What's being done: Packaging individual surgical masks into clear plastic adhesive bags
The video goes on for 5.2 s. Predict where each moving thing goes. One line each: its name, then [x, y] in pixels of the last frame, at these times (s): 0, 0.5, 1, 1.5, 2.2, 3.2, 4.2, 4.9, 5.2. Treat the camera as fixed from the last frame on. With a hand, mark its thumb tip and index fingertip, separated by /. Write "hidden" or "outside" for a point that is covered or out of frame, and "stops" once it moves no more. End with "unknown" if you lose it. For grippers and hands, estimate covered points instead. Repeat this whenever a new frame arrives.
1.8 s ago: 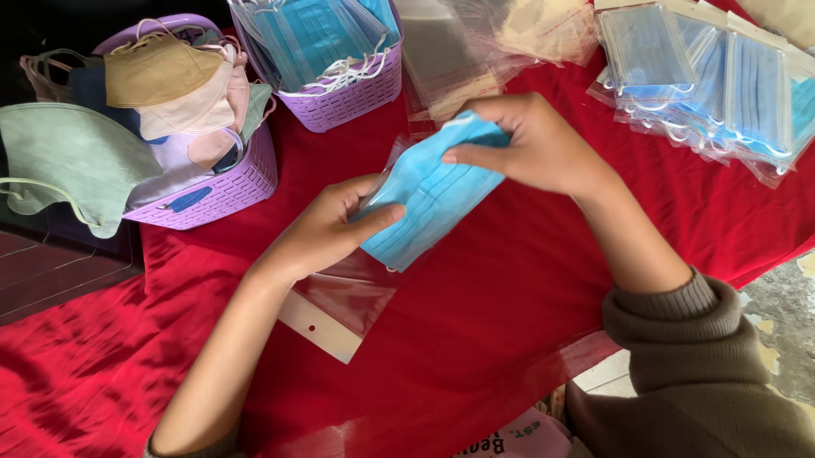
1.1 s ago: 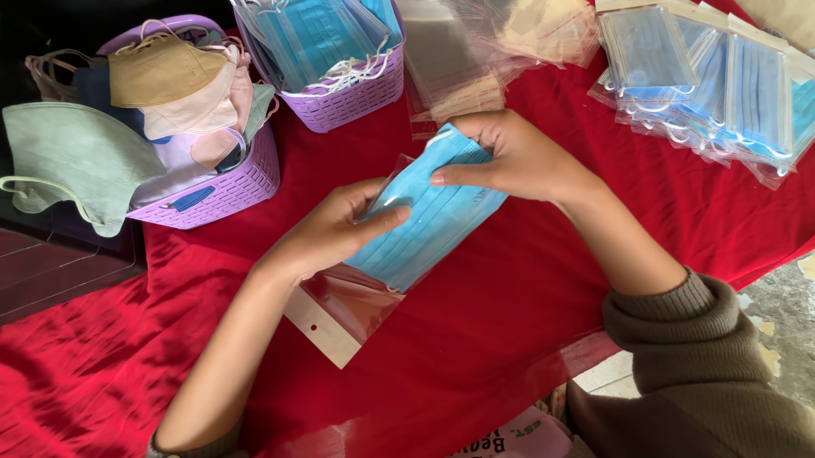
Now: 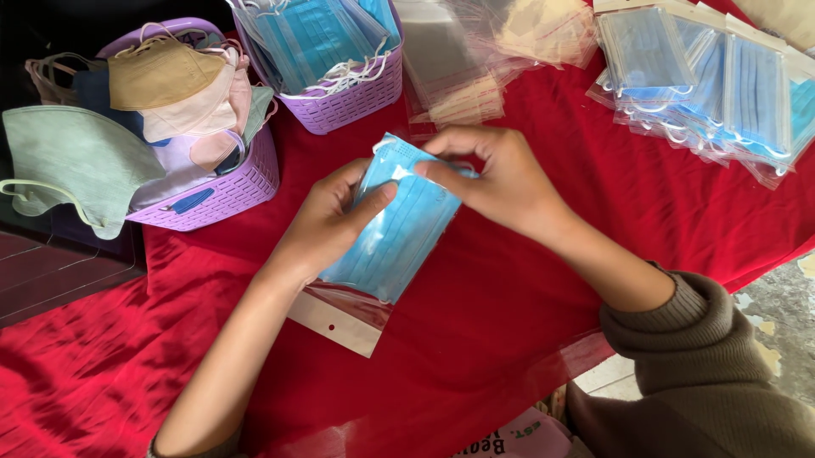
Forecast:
blue surgical mask: [392, 223] [384, 231] [402, 179] [394, 197] [401, 202] [734, 75] [733, 88] stops
clear plastic bag with white header: [376, 248] [378, 241] [392, 185] [384, 201] [392, 205] [734, 71] [733, 86] stops
left hand: [394, 187]/[406, 174] [391, 179]/[395, 164] [397, 178]/[373, 137] [416, 209]/[398, 168] [422, 216]/[395, 162] [417, 205]/[415, 164] [416, 208]/[410, 166] [278, 68]/[320, 41] [296, 54]/[321, 58]
right hand: [422, 172]/[418, 163] [402, 183]/[404, 184] [438, 145]/[439, 149] [412, 171]/[393, 139] [409, 202]/[405, 168] [735, 89]/[788, 76] [425, 193]/[411, 151] [429, 187]/[412, 145] [430, 186]/[412, 145]

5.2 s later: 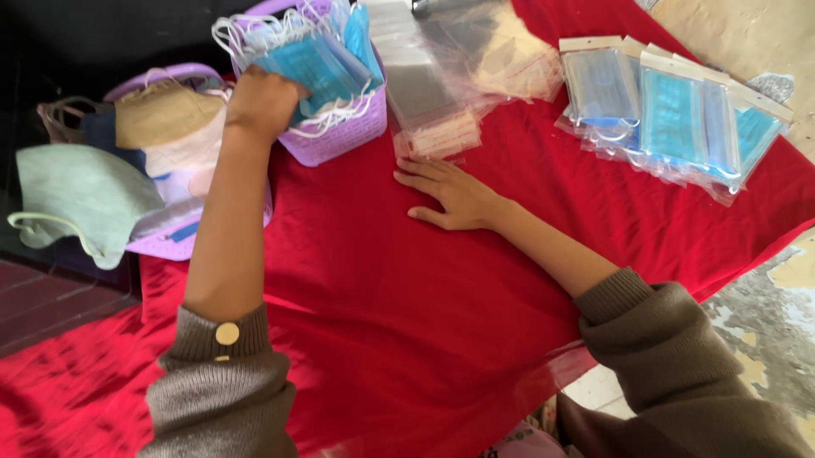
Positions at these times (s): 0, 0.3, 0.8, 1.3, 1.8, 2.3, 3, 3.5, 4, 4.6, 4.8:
blue surgical mask: [306, 73] [293, 70] [386, 163] [390, 290] [390, 290] [390, 290] [390, 290] [389, 288] [427, 256] [437, 258] [441, 258]
clear plastic bag with white header: hidden hidden hidden [422, 89] [430, 219] [374, 308] [402, 327] [352, 282] [345, 281] [376, 282] [377, 278]
left hand: [282, 93]/[305, 96] [284, 66]/[279, 67] [337, 136]/[344, 140] [387, 240]/[402, 228] [403, 248]/[411, 254] [350, 210]/[400, 267] [377, 274]/[412, 271] [350, 250]/[362, 262] [342, 252]/[351, 250] [385, 244]/[389, 247] [382, 240]/[386, 247]
right hand: [409, 211]/[392, 174] [410, 207]/[391, 169] [434, 172]/[424, 141] [433, 166]/[434, 162] [446, 171]/[438, 169] [413, 234]/[385, 200] [448, 253]/[440, 254] [371, 274]/[360, 260] [401, 239]/[392, 226] [403, 251]/[404, 228] [404, 247]/[407, 226]

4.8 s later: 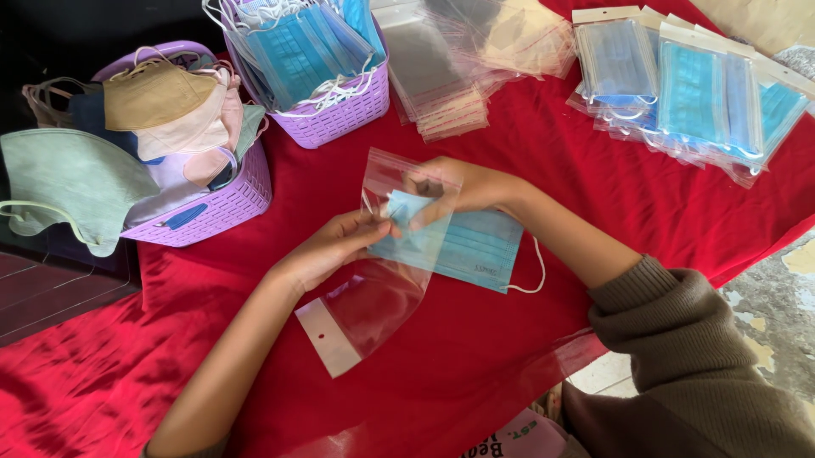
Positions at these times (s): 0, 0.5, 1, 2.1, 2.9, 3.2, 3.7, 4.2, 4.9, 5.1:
blue surgical mask: [448, 243] [514, 169] [545, 146] [529, 176] [527, 191] [524, 197] [521, 208] [518, 211] [500, 204] [486, 192]
clear plastic bag with white header: [382, 263] [388, 249] [416, 240] [411, 254] [414, 258] [411, 259] [409, 267] [406, 265] [406, 260] [402, 254]
left hand: [388, 224]/[392, 232] [385, 212]/[393, 204] [439, 202]/[443, 203] [445, 204]/[457, 195] [450, 209]/[465, 197] [452, 217]/[469, 199] [460, 215]/[473, 204] [458, 204]/[469, 201] [443, 198]/[450, 196] [435, 192]/[443, 189]
right hand: [410, 231]/[413, 210] [475, 154]/[480, 131] [531, 137]/[525, 116] [498, 180]/[478, 155] [494, 196]/[483, 175] [493, 201]/[477, 180] [487, 213]/[470, 192] [477, 212]/[467, 207] [464, 190]/[451, 167] [465, 170]/[451, 145]

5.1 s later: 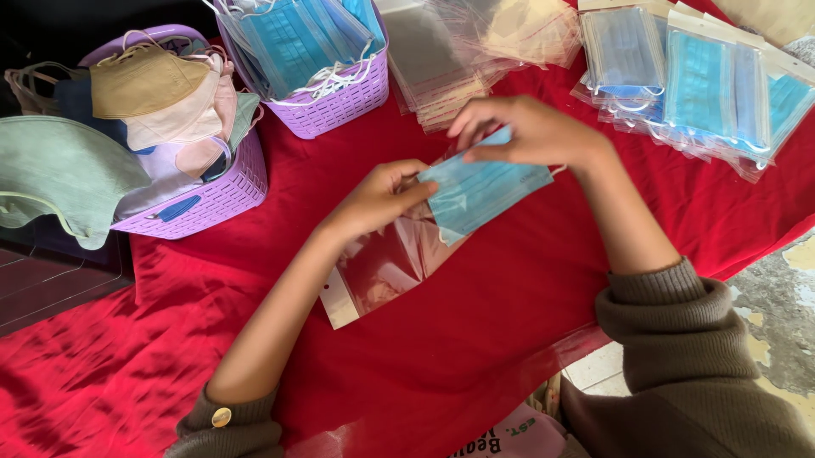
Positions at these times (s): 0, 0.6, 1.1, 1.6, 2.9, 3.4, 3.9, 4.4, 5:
blue surgical mask: [484, 186] [456, 196] [442, 163] [440, 145] [424, 142] [448, 178] [431, 194] [437, 193] [675, 32]
clear plastic bag with white header: [399, 248] [397, 240] [388, 224] [393, 210] [409, 162] [439, 188] [428, 195] [432, 195] [676, 29]
left hand: [433, 185]/[440, 182] [428, 186]/[437, 175] [416, 161]/[413, 169] [409, 149]/[415, 151] [450, 89]/[463, 72] [424, 142]/[412, 108] [453, 211]/[417, 165] [451, 209]/[415, 154] [453, 207]/[441, 160]
right hand: [463, 163]/[449, 137] [444, 148]/[439, 130] [486, 135]/[478, 115] [479, 114]/[488, 118] [466, 108]/[466, 87] [486, 99]/[495, 68] [420, 181]/[406, 145] [459, 159]/[444, 141] [713, 40]/[735, 26]

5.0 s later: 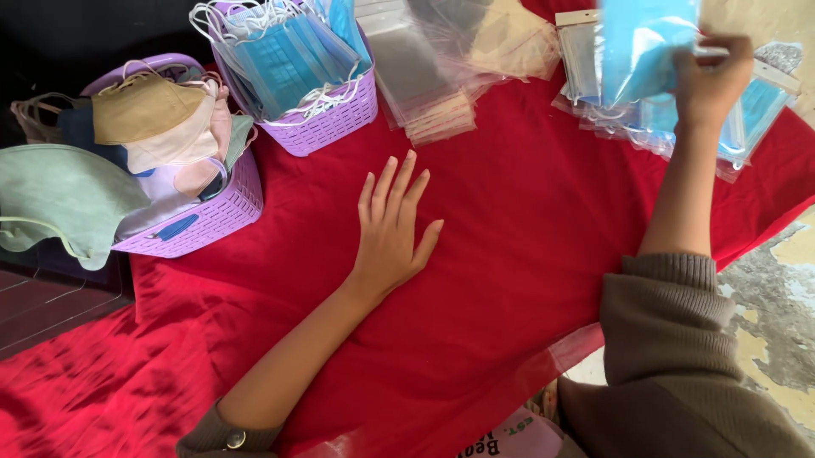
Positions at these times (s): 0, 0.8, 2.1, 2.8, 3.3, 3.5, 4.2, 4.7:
blue surgical mask: [647, 45] [642, 69] stops
clear plastic bag with white header: [647, 42] [642, 69] stops
blue surgical mask: hidden [288, 64] [244, 32] [427, 278] stops
clear plastic bag with white header: hidden hidden [412, 68] [411, 75] [422, 129] [428, 199] [388, 230] [425, 300]
left hand: [441, 218]/[428, 173] [427, 204]/[410, 157] [196, 14]/outside [401, 252]/[404, 251] [390, 192]/[356, 129] [406, 233]/[418, 226] [395, 220]/[405, 217] [404, 247]/[443, 253]
right hand: [684, 50]/[704, 37] [546, 94]/[536, 83] [457, 124]/[445, 99] [442, 113]/[439, 118] [441, 132]/[426, 140] [453, 157]/[433, 178] [424, 166]/[414, 159] [444, 217]/[443, 218]

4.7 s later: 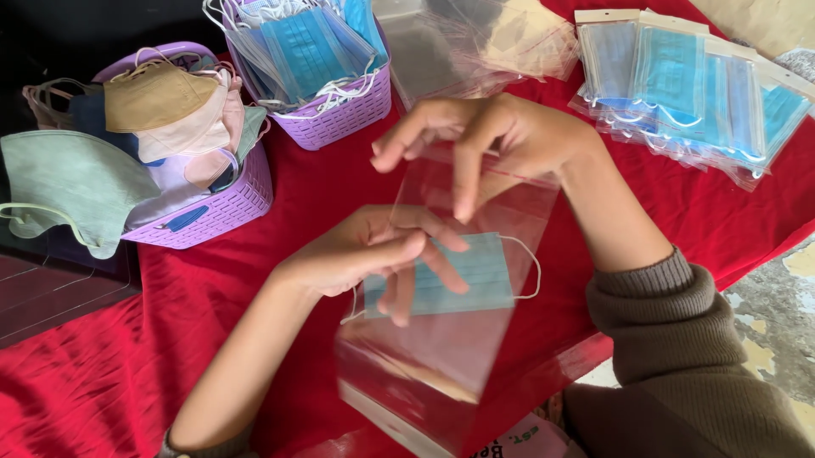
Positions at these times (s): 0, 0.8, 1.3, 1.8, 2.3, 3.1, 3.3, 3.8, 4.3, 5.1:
blue surgical mask: [438, 275] [440, 279] [451, 234] [453, 216] [499, 156] [488, 167] [489, 168] [472, 184] [487, 204] [471, 196]
clear plastic bag with white header: [446, 299] [349, 251] [344, 242] [372, 241] [373, 238] [384, 259] [386, 259] [380, 269] [379, 268] [375, 273]
left hand: [423, 244]/[461, 251] [368, 198]/[379, 205] [348, 184]/[369, 197] [383, 191]/[395, 202] [382, 184]/[394, 185] [418, 216]/[421, 214] [419, 217]/[422, 215] [415, 218]/[418, 217] [425, 225]/[431, 221] [425, 218]/[427, 227]
right hand: [465, 215]/[465, 215] [392, 277]/[366, 231] [420, 211]/[405, 199] [417, 200]/[414, 181] [464, 131]/[474, 121] [446, 156]/[442, 146] [450, 161]/[446, 149] [428, 173]/[430, 159] [444, 204]/[433, 171] [451, 179]/[430, 145]

